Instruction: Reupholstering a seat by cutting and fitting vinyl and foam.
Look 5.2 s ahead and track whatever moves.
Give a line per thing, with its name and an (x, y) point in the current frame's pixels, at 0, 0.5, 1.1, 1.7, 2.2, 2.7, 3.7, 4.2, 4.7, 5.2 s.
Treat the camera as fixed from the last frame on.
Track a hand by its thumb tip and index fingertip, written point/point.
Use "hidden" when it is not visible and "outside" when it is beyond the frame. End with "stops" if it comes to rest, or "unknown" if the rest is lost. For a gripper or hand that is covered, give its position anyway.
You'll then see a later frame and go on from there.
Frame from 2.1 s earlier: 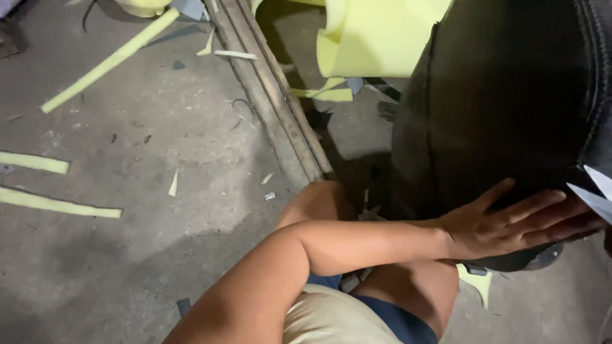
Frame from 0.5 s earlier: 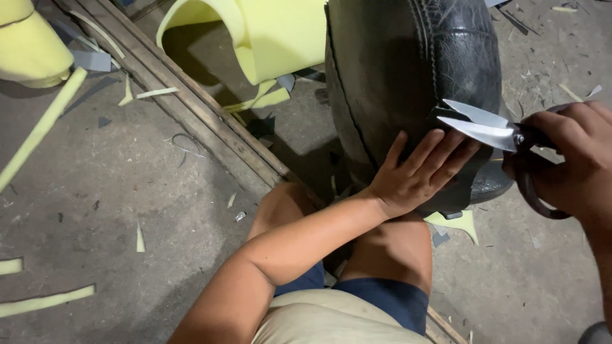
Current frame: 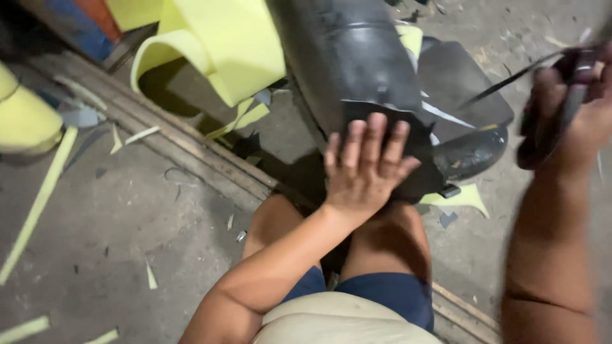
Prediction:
large metal scissors: (559, 72) (447, 194) (433, 193) (450, 185) (427, 174) (442, 181) (431, 201) (421, 201) stops
black vinyl panel: (406, 158) (408, 153) (411, 156) (416, 155) (414, 159) (371, 152) (366, 162) (372, 166) stops
left hand: (422, 161)/(402, 128) (416, 168)/(387, 124) (414, 169)/(387, 121) (423, 165)/(400, 122) (421, 171)/(400, 132) (417, 193)/(425, 188) (403, 193)/(408, 170) stops
right hand: (545, 68)/(574, 66) (425, 196)/(443, 182) (415, 195)/(429, 182) (430, 186)/(456, 179) (415, 173)/(438, 169) (423, 184)/(447, 168) (419, 210)/(434, 195) (411, 210)/(422, 192) stops

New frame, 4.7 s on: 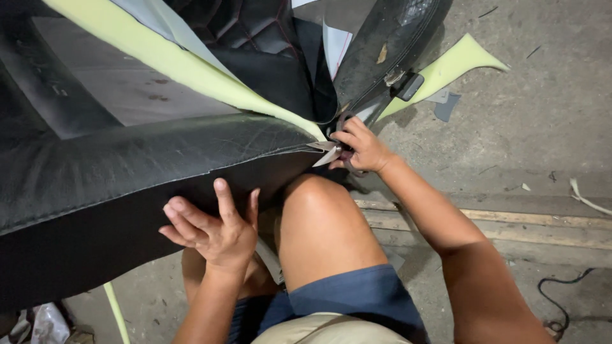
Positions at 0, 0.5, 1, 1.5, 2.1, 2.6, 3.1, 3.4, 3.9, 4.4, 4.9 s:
large metal scissors: (338, 151) (342, 147) (333, 151) (333, 154) (321, 154) (317, 153) (306, 156) (299, 156) (288, 160) (279, 161) (267, 163)
black vinyl panel: (139, 229) (138, 227) (140, 225) (138, 226) (129, 229) (124, 231) (118, 235) (117, 234) (115, 231) (116, 236) (102, 234)
left hand: (257, 194)/(219, 177) (257, 195)/(221, 179) (256, 194)/(220, 178) (256, 192)/(221, 177) (254, 191)/(221, 177) (254, 192)/(221, 178) (253, 193)/(224, 179) (253, 194)/(227, 179) (255, 192)/(216, 186) (255, 194)/(217, 188) (233, 204)/(188, 196)
right hand: (328, 168)/(330, 135) (331, 166)/(336, 134) (323, 167)/(328, 138) (322, 175)/(327, 143) (311, 175)/(314, 139) (307, 175)/(311, 142) (299, 181)/(300, 144) (290, 181)/(290, 142) (278, 183)/(279, 144) (275, 187)/(275, 142) (264, 187)/(263, 144)

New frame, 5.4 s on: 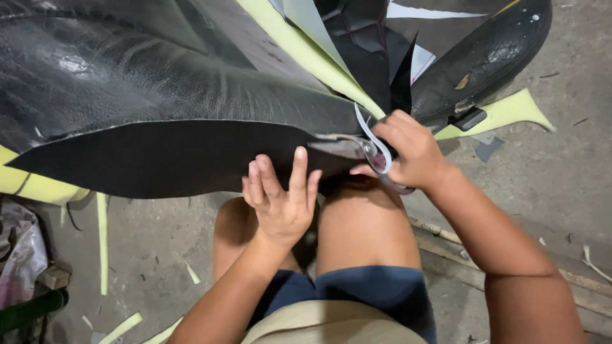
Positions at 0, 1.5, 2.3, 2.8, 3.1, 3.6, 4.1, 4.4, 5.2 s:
large metal scissors: (366, 150) (367, 146) (367, 143) (366, 147) (369, 142) (377, 135) (371, 138) (371, 138) (366, 149)
black vinyl panel: (206, 158) (214, 178) (215, 177) (240, 153) (246, 162) (232, 167) (225, 163) (235, 160) (246, 157)
left hand: (319, 174)/(301, 152) (206, 177)/(127, 170) (195, 171)/(134, 168) (269, 160)/(210, 150) (281, 156)/(202, 154) (250, 160)/(181, 157) (244, 165)/(168, 156) (247, 161)/(175, 150) (285, 169)/(217, 144)
right hand: (352, 167)/(371, 133) (356, 174)/(371, 133) (355, 170)/(369, 129) (352, 172)/(364, 125) (355, 159)/(369, 125) (364, 152)/(378, 118) (357, 153)/(373, 123) (358, 156)/(374, 121) (359, 169)/(377, 130)

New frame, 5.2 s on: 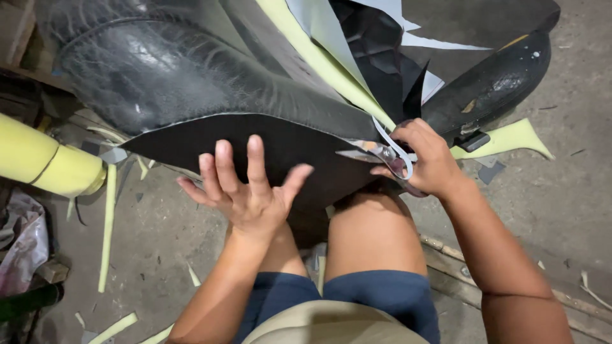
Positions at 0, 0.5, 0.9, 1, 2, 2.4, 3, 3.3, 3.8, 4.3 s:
large metal scissors: (382, 156) (388, 160) (388, 154) (386, 152) (364, 162) (351, 177) (354, 159) (344, 153) (335, 147) (323, 137)
black vinyl panel: (277, 153) (272, 153) (272, 155) (272, 156) (273, 153) (239, 152) (250, 145) stops
left hand: (310, 167)/(254, 138) (327, 164)/(247, 141) (327, 165)/(247, 144) (327, 166)/(247, 145) (326, 172)/(253, 147) (317, 179)/(253, 148) (329, 171)/(260, 143) (329, 169)/(260, 142) (324, 169)/(265, 140) (314, 170)/(263, 140)
right hand: (375, 174)/(393, 139) (384, 177)/(398, 142) (379, 174)/(399, 137) (375, 174)/(393, 134) (349, 188)/(371, 150) (345, 187)/(362, 159) (336, 186)/(360, 146) (327, 184)/(350, 139) (318, 179)/(339, 136) (310, 175)/(325, 122)

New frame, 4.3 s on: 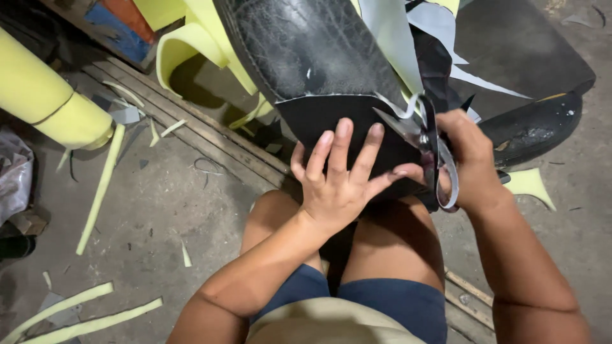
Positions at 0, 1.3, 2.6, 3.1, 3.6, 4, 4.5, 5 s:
large metal scissors: (424, 140) (450, 109) (409, 88) (397, 80) (580, 76) (465, 131) (442, 105) (487, 95)
black vinyl panel: (354, 129) (370, 152) (371, 159) (371, 150) (370, 146) (380, 154) (379, 154) (368, 157)
left hand: (408, 169)/(377, 129) (380, 153)/(382, 133) (371, 156)/(384, 135) (375, 163)/(372, 149) (388, 156)/(367, 130) (373, 151)/(369, 137) (359, 155)/(371, 137) (352, 156)/(368, 137)
right hand: (401, 173)/(428, 126) (439, 150)/(464, 83) (412, 104)/(415, 45) (393, 118)/(400, 45) (579, 146)/outside (442, 168)/(468, 105) (439, 118)/(450, 68) (481, 103)/(505, 55)

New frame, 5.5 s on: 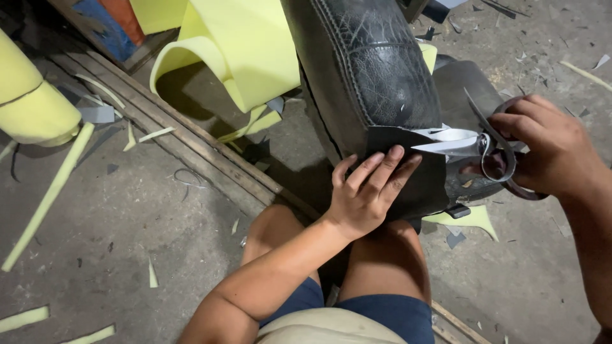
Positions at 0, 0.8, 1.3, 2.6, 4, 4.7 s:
large metal scissors: (483, 144) (473, 142) (477, 145) (464, 142) (579, 140) (447, 222)
left hand: (402, 175)/(418, 161) (400, 177)/(419, 162) (401, 181)/(417, 161) (403, 179)/(419, 162) (395, 180)/(419, 158) (406, 189)/(393, 156)
right hand: (479, 157)/(493, 118) (465, 166)/(482, 118) (463, 179)/(485, 119) (445, 162)/(480, 113) (497, 163)/(524, 144) (427, 221)/(447, 206)

